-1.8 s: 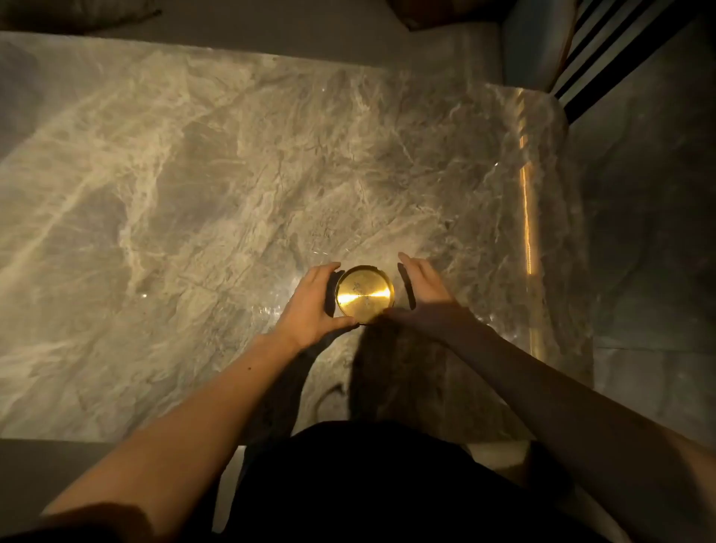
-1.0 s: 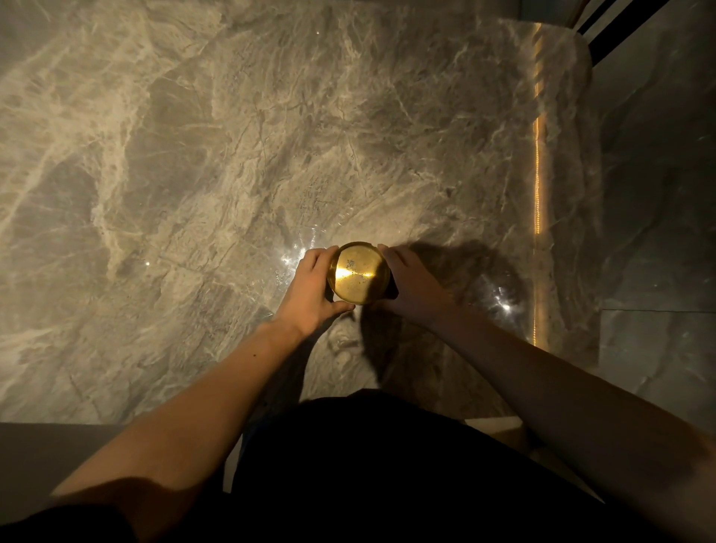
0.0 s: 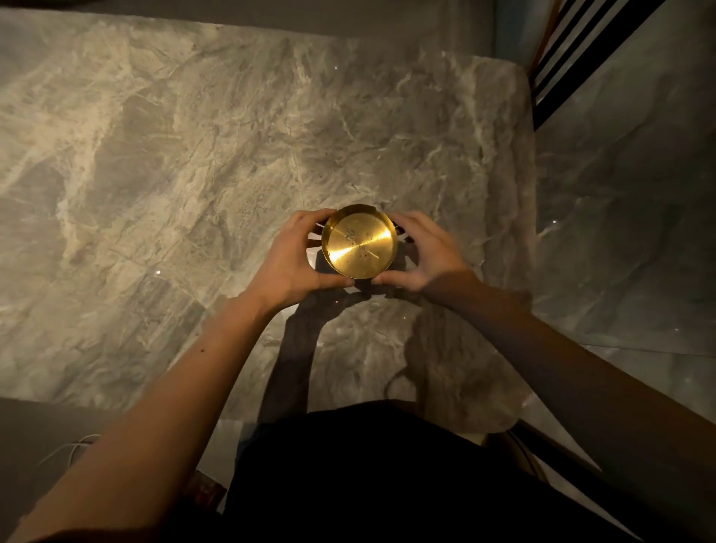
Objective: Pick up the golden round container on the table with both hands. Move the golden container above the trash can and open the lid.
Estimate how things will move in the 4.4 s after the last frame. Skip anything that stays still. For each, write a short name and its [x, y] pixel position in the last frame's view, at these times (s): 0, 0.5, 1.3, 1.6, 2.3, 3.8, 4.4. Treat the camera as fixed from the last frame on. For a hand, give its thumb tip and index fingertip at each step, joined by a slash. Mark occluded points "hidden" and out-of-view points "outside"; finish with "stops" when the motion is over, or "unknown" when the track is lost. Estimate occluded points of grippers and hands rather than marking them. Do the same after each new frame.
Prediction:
round golden metal container: [359, 242] [348, 210] [440, 201] [561, 222] [669, 251] [557, 281] [522, 285]
left hand: [353, 284]/[336, 215] [337, 257]/[324, 174] [434, 254]/[421, 167] [556, 275]/[528, 189] [661, 296]/[633, 220] [563, 297]/[553, 274] [525, 288]/[512, 285]
right hand: [371, 282]/[383, 217] [362, 258]/[384, 178] [458, 255]/[487, 171] [571, 271]/[591, 187] [678, 296]/[694, 229] [570, 295]/[564, 276] [537, 288]/[530, 286]

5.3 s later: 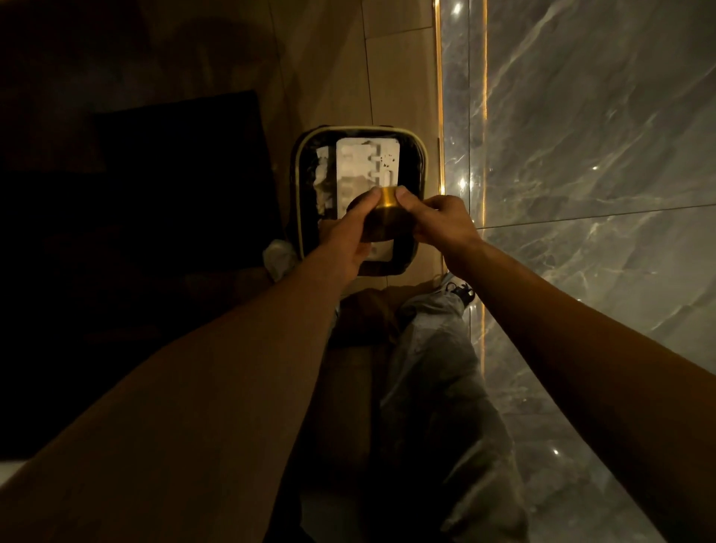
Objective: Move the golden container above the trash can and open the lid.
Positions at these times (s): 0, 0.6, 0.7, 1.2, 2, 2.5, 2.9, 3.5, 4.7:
left hand: [380, 194]/[360, 216] [375, 180]/[366, 210] [376, 182]/[367, 217] [367, 189]/[372, 244] [369, 188]/[368, 241] [370, 191]/[364, 241] [369, 185]/[371, 238] [365, 186]/[368, 237] [359, 183]/[365, 234]
right hand: [398, 187]/[406, 212] [402, 191]/[404, 199] [405, 204]/[409, 190] [415, 242]/[379, 201] [425, 240]/[377, 203] [417, 238]/[373, 203] [409, 245]/[368, 206] [404, 237]/[367, 205] [403, 248]/[365, 211]

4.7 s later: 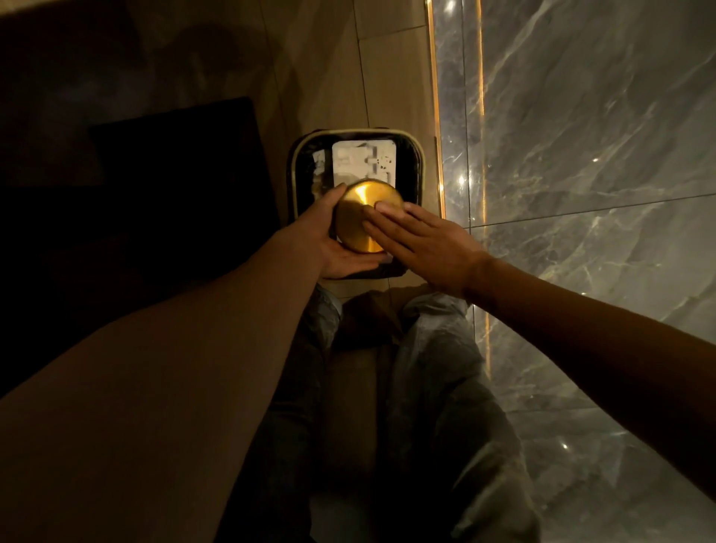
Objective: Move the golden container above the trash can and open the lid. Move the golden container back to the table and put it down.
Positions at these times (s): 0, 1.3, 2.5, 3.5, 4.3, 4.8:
round golden metal container: [370, 215] [375, 210] [427, 234] hidden hidden hidden
left hand: [355, 187]/[362, 237] [381, 212]/[378, 212] [448, 321]/[378, 191] unknown
right hand: [401, 251]/[361, 215] [404, 199]/[392, 214] [450, 316]/[480, 211] unknown

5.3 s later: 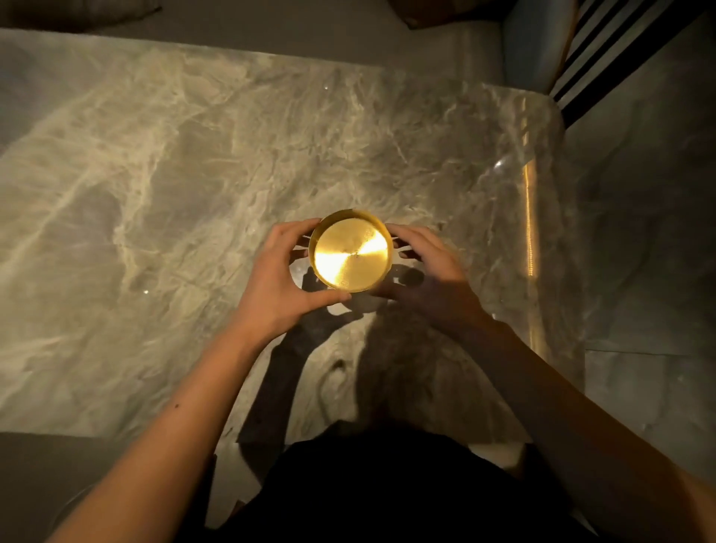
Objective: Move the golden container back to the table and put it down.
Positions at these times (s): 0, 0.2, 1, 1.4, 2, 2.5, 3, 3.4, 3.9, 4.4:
round golden metal container: [351, 251] [338, 251] [196, 248] [19, 250] outside outside outside outside outside outside
left hand: [349, 296]/[323, 223] [337, 298]/[307, 224] [187, 294]/[151, 226] [4, 299]/outside outside outside outside outside outside outside
right hand: [366, 291]/[383, 229] [354, 292]/[369, 229] [213, 281]/[223, 224] [39, 288]/[61, 224] [10, 303]/[26, 242] outside outside outside outside outside

